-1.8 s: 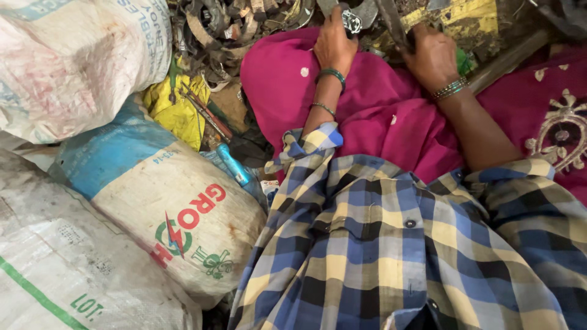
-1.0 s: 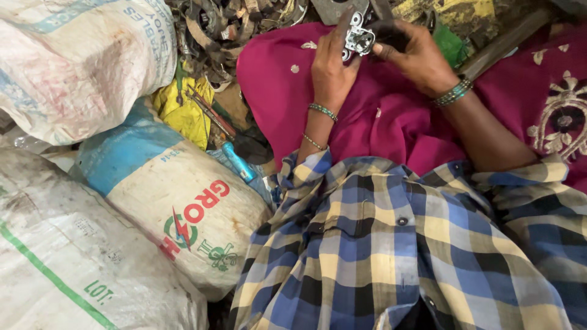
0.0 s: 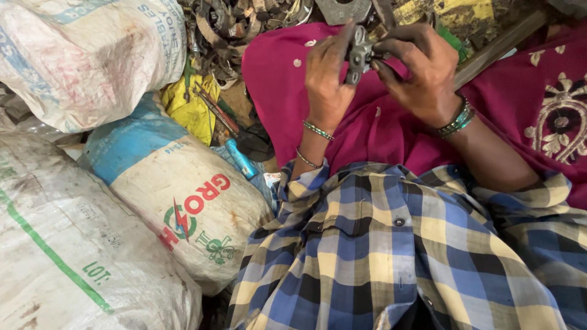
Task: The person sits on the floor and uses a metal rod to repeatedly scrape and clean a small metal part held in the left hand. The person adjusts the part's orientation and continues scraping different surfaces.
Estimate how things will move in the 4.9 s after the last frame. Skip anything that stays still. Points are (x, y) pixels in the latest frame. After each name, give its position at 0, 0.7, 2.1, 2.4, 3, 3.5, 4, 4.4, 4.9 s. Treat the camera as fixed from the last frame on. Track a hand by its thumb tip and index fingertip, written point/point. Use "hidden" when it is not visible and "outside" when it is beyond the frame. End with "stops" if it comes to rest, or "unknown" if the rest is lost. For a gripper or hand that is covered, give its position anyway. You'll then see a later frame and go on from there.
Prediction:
small grey metal part: (360, 54) (344, 53) (359, 57) (361, 58) (365, 57) (354, 58) stops
left hand: (359, 56)/(348, 25) (352, 64)/(325, 20) (356, 59)/(346, 28) (357, 58)/(349, 31) (353, 70)/(354, 28) (349, 59)/(338, 32) (350, 57)/(336, 26) (358, 65)/(338, 26) (355, 60)/(343, 29)
right hand: (380, 63)/(386, 51) (398, 41)/(402, 38) (378, 65)/(388, 53) (376, 69)/(383, 59) (384, 69)/(379, 64) (386, 62)/(397, 55) (390, 56)/(391, 47) (386, 60)/(383, 48) (384, 59)/(383, 54)

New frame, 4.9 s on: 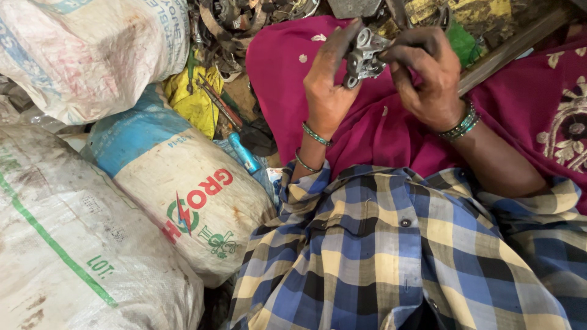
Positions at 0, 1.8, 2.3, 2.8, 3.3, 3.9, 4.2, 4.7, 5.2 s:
small grey metal part: (365, 58) (329, 54) (292, 69) (279, 79) (297, 80) (277, 68) (263, 72) (280, 75) (295, 77)
long metal rod with black handle (screwdriver): hidden hidden hidden (442, 83) (430, 107) (415, 90) (422, 72) (416, 91) (428, 96)
left hand: (363, 58)/(352, 26) (353, 58)/(316, 31) (300, 69)/(275, 51) (293, 68)/(271, 50) (295, 59)/(301, 46) (287, 58)/(251, 45) (282, 55)/(250, 49) (282, 62)/(253, 52) (300, 63)/(275, 44)
right hand: (394, 57)/(392, 53) (525, 11)/(535, 0) (498, 75)/(503, 67) (489, 96)/(492, 91) (479, 137)/(472, 114) (457, 115)/(458, 98) (467, 98)/(469, 86) (459, 120)/(459, 100) (468, 120)/(464, 101)

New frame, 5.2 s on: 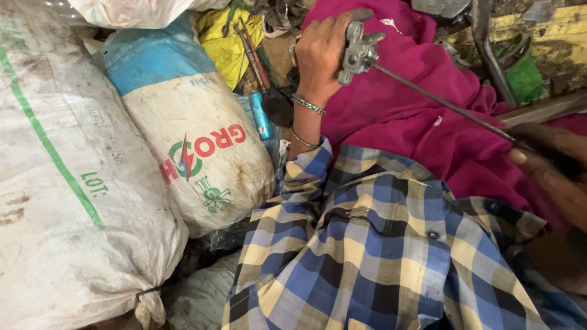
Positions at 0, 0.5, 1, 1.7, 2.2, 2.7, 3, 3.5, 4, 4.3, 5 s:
small grey metal part: (358, 54) (316, 34) (341, 45) (347, 45) (329, 42) (320, 40) (328, 43) (346, 42) (342, 55) (346, 54) (357, 56)
long metal rod with black handle (screwdriver): (477, 120) (541, 59) (464, 103) (453, 107) (410, 121) (435, 77) (435, 92) (438, 103) (456, 117) (469, 112) (451, 122)
left hand: (368, 41)/(352, 11) (343, 22)/(337, 16) (362, 31)/(341, 9) (349, 24)/(334, 11) (332, 14)/(317, 8) (342, 27)/(310, 20) (347, 35)/(309, 15) (357, 21)/(345, 3) (366, 39)/(372, 24) (369, 40)/(370, 20) (366, 36)/(365, 16)
right hand: (510, 156)/(512, 136) (526, 124)/(518, 114) (517, 129)/(503, 128) (489, 133)/(487, 123) (435, 162)/(449, 148) (477, 122)/(481, 106) (475, 128)/(481, 108) (469, 148)/(480, 127) (495, 159)/(503, 136) (506, 148)/(513, 133) (487, 177)/(498, 155)

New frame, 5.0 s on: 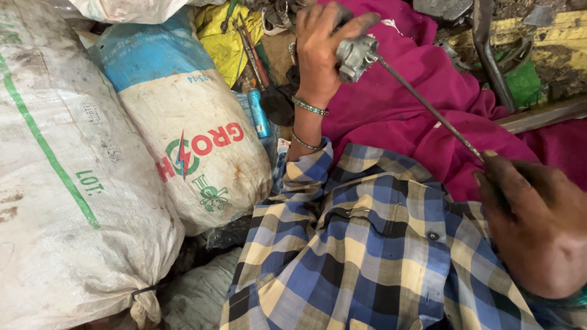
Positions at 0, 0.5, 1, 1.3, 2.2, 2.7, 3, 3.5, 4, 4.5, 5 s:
small grey metal part: (357, 57) (334, 55) (337, 52) (340, 52) (343, 70) (345, 65) (350, 45) (332, 30) (316, 23) (351, 0) outside
long metal rod with black handle (screwdriver): (449, 126) (457, 125) (456, 117) (461, 111) (463, 132) (468, 116) (470, 88) (421, 71) (392, 77) (403, 75) (403, 71)
left hand: (367, 38)/(366, 17) (368, 33)/(359, 13) (364, 24)/(351, 5) (370, 24)/(368, 6) (381, 59)/(381, 47) (384, 63)/(384, 50) (373, 41)/(370, 14) (342, 22)/(339, 1) (322, 16)/outside (358, 0)/outside (362, 11)/outside
right hand: (484, 182)/(495, 161) (495, 169)/(506, 152) (494, 169)/(508, 148) (498, 169)/(510, 148) (505, 175)/(512, 162) (515, 152)/(517, 142) (511, 120)/(512, 108) (463, 97)/(455, 91) (429, 112)/(414, 111) (422, 127)/(411, 128) (416, 120)/(414, 119)

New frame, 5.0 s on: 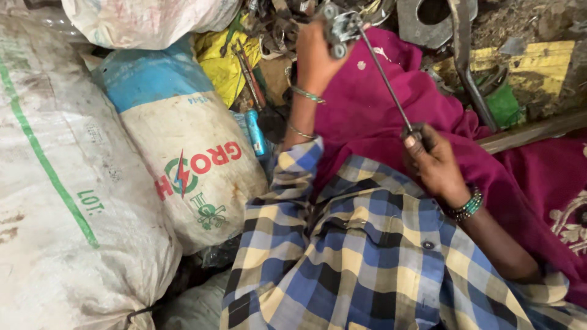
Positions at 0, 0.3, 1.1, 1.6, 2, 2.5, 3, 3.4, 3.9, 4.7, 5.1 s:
small grey metal part: (341, 29) (326, 67) (334, 66) (322, 66) (317, 56) (323, 48) (323, 52) (321, 50) (331, 52) (356, 51) (343, 56)
long metal rod with black handle (screwdriver): (393, 94) (393, 110) (405, 98) (425, 99) (387, 106) (389, 104) (395, 108) (391, 117) (387, 116) (415, 95) (412, 122)
left hand: (353, 39)/(336, 19) (351, 63)/(336, 50) (339, 62)/(330, 38) (317, 60)/(317, 39) (314, 52)/(310, 24) (306, 41)/(309, 15) (301, 36)/(308, 20) (302, 49)/(303, 17) (314, 43)/(312, 11) (352, 45)/(343, 26) (349, 45)/(332, 22)
right hand: (407, 139)/(405, 138) (410, 146)/(419, 132) (425, 123)/(428, 115) (449, 125)/(444, 129) (419, 137)/(416, 141) (414, 142)/(413, 146) (423, 154)/(424, 162) (419, 157)/(422, 161) (408, 155)/(409, 158) (440, 143)/(441, 152) (443, 160)/(446, 153)

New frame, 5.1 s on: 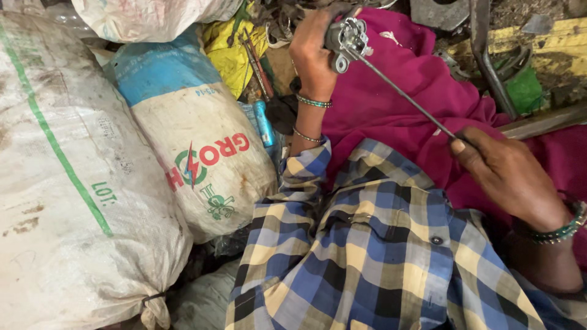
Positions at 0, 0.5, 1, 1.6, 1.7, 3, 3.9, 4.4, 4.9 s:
small grey metal part: (349, 42) (349, 50) (357, 45) (350, 41) (352, 60) (344, 75) (336, 64) (343, 70) (344, 68)
long metal rod with black handle (screwdriver): (422, 110) (422, 113) (416, 108) (410, 106) (419, 115) (420, 117) (395, 121) stops
left hand: (355, 30)/(336, 7) (362, 34)/(353, 13) (370, 37)/(358, 13) (355, 43)/(342, 16) (347, 68)/(344, 36) (345, 95)/(344, 56) (331, 69)/(326, 48) (344, 74)/(337, 49) (346, 71)/(335, 42)
right hand: (454, 149)/(458, 143) (454, 153)/(457, 146) (441, 145)/(436, 146) (428, 142)/(430, 141) (445, 151)/(446, 142) (446, 147)/(452, 158) (418, 144)/(418, 156) (419, 143)/(419, 152) (413, 137)/(412, 151)

